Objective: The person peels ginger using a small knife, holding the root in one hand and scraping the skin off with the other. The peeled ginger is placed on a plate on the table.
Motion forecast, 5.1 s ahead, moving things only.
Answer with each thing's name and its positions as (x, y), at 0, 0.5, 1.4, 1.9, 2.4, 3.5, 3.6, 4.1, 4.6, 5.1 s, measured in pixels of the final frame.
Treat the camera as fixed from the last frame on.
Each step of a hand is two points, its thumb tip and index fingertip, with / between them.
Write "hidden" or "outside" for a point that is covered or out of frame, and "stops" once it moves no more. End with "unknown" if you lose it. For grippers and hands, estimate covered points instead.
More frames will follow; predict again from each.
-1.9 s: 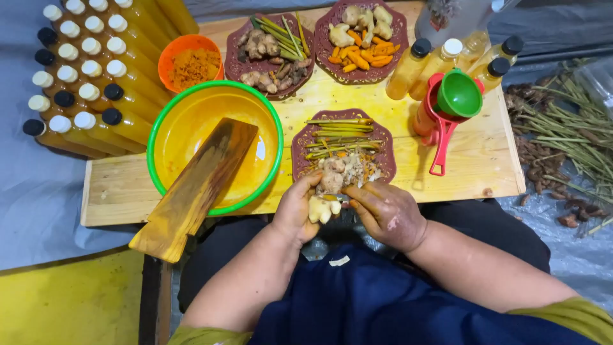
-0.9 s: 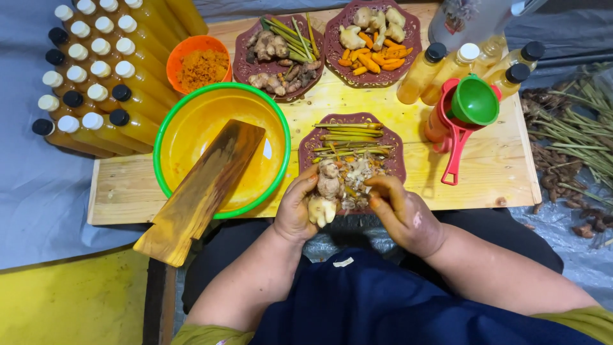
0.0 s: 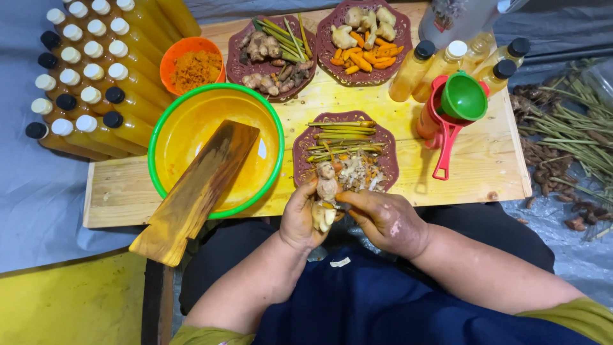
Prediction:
partly peeled ginger root: (326, 196) (323, 198) (314, 186) (304, 185) (311, 188) (327, 190) (330, 192) (328, 196) (329, 202) (330, 202)
small paring knife: (340, 206) (372, 174) (363, 187) (361, 189) (365, 177) (351, 187) (346, 196) (338, 204) stops
left hand: (318, 178)/(334, 166) (310, 177)/(338, 170) (300, 165)/(330, 167) (289, 162)/(321, 163) (299, 164)/(334, 161) (320, 165)/(346, 166) (322, 163)/(347, 168) (323, 165)/(340, 177) (329, 171)/(339, 188) (328, 174)/(341, 188)
right hand: (346, 211)/(336, 193) (377, 181)/(371, 165) (360, 198)/(361, 179) (361, 195)/(360, 187) (349, 185)/(349, 174) (361, 196)/(351, 179) (355, 205)/(345, 177) (349, 211)/(336, 186) (350, 210)/(338, 187) (352, 208)/(340, 182)

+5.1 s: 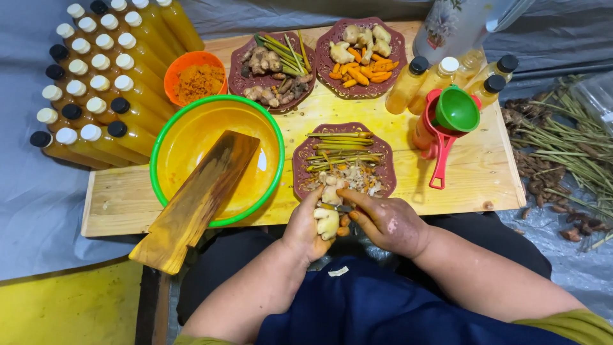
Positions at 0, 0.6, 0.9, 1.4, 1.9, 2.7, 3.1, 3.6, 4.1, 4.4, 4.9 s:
partly peeled ginger root: (329, 209) (335, 219) (334, 218) (337, 216) (342, 212) (334, 252) (337, 256) (337, 257) (332, 243) (322, 236) (328, 237)
small paring knife: (340, 208) (343, 194) (345, 199) (348, 202) (372, 182) (350, 249) (355, 253) (352, 249) (372, 213) (356, 232) (352, 235)
left hand: (328, 181)/(340, 195) (335, 192)/(343, 205) (336, 186)/(346, 203) (337, 185)/(350, 203) (336, 196)/(347, 181) (331, 226)/(346, 229) (336, 234)/(349, 225) (334, 240)/(347, 220) (326, 232)/(337, 208) (317, 220)/(329, 201) (322, 225)/(329, 203)
right hand: (351, 215)/(340, 189) (355, 201)/(344, 183) (355, 205)/(346, 183) (357, 206)/(347, 186) (381, 183)/(371, 176) (364, 258)/(351, 238) (369, 262)/(356, 236) (362, 258)/(351, 235) (381, 221)/(371, 216) (363, 243)/(358, 219) (360, 245)/(353, 227)

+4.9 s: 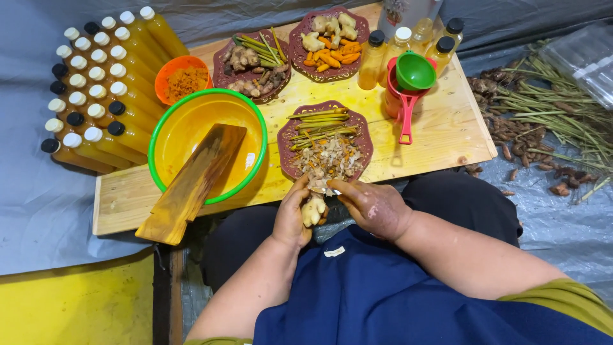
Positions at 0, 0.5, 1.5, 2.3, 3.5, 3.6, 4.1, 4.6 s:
partly peeled ginger root: (315, 201) (318, 204) (314, 197) (314, 197) (326, 206) (326, 207) (319, 200) (310, 198)
small paring knife: (332, 190) (330, 194) (334, 192) (332, 192) (335, 192) (338, 188) (364, 171) (340, 172)
left hand: (308, 190)/(313, 170) (313, 193)/(313, 174) (304, 191)/(303, 171) (309, 196)/(304, 173) (324, 207)/(317, 173) (324, 206)/(317, 171) (315, 204)/(307, 173) (304, 196)/(302, 173)
right hand: (341, 198)/(332, 182) (341, 199)/(337, 187) (345, 196)/(340, 190) (342, 199)/(341, 189) (347, 196)/(344, 189) (348, 193)/(344, 187) (358, 179)/(358, 168) (346, 175)/(343, 168)

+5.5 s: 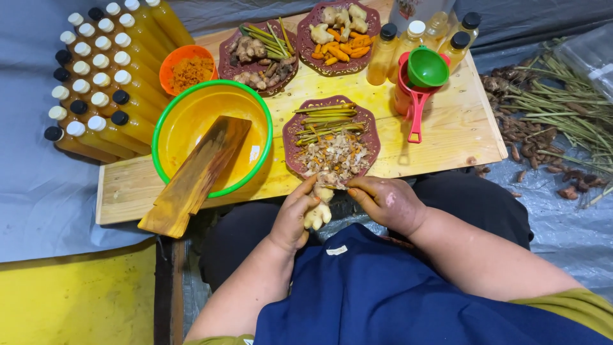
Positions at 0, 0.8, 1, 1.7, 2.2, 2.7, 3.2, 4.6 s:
partly peeled ginger root: (320, 204) (308, 199) (310, 200) (314, 204) (312, 204) (308, 204) (313, 203) (317, 202)
small paring knife: (340, 189) (337, 196) (333, 202) (333, 199) (329, 197) (339, 174) (330, 201) (343, 174)
left hand: (315, 199)/(317, 174) (300, 178)/(318, 172) (304, 177)/(318, 175) (309, 179)/(330, 191) (306, 181)/(332, 185) (303, 181)/(323, 191) (308, 182)/(314, 179) (309, 183)/(318, 187)
right hand: (350, 189)/(347, 185) (348, 197)/(341, 194) (343, 202)/(338, 200) (345, 200)/(337, 197) (337, 202)/(333, 190) (349, 180)/(345, 167) (341, 201)/(338, 198) (349, 179)/(345, 165)

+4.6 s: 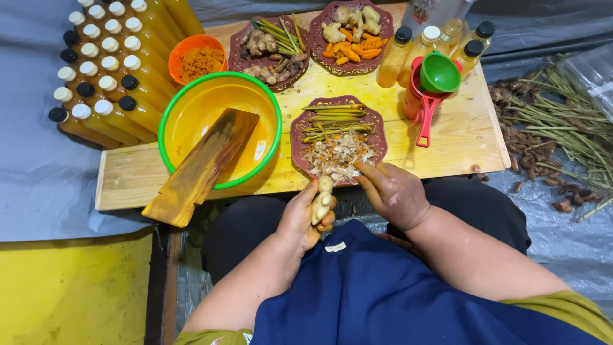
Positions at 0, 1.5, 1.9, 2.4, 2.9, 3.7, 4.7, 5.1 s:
partly peeled ginger root: (323, 199) (328, 207) (320, 199) (298, 187) (326, 157) (334, 189) (310, 186) (303, 194)
small paring knife: (352, 172) (343, 206) (349, 173) (344, 161) (358, 170) (377, 161) (349, 191) (332, 226)
left hand: (317, 179)/(325, 184) (325, 215)/(314, 180) (314, 204)/(316, 178) (296, 189)/(289, 167) (324, 153)/(322, 140) (330, 191)/(324, 164) (284, 173)/(297, 157) (274, 171)/(302, 157)
right hand: (359, 178)/(356, 163) (357, 210)/(351, 202) (355, 177)/(355, 163) (356, 175)/(354, 156) (364, 178)/(361, 157) (365, 163)/(365, 143) (359, 195)/(342, 181) (345, 228)/(328, 206)

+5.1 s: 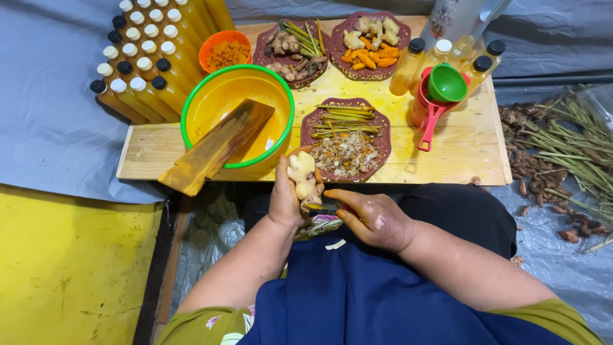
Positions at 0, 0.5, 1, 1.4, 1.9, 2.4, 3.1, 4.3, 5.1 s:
partly peeled ginger root: (306, 180) (313, 187) (314, 189) (315, 191) (317, 190) (318, 190) (325, 195) (314, 185) (319, 189)
small paring knife: (327, 207) (325, 212) (323, 207) (320, 207) (328, 204) (325, 203) (329, 201) (328, 197) (331, 192)
left hand: (281, 155)/(308, 147) (291, 160)/(327, 156) (288, 163)/(325, 158) (289, 167)/(325, 160) (290, 164)/(323, 158) (290, 165)/(326, 158) (291, 167)/(334, 159) (296, 156)/(322, 151) (306, 155)/(330, 155)
right hand: (338, 210)/(325, 189) (337, 216)/(319, 196) (339, 213)/(322, 197) (339, 210)/(323, 198) (340, 209)/(326, 186) (339, 209)/(326, 192) (342, 206)/(331, 186) (339, 199)/(335, 195) (342, 197)/(338, 188)

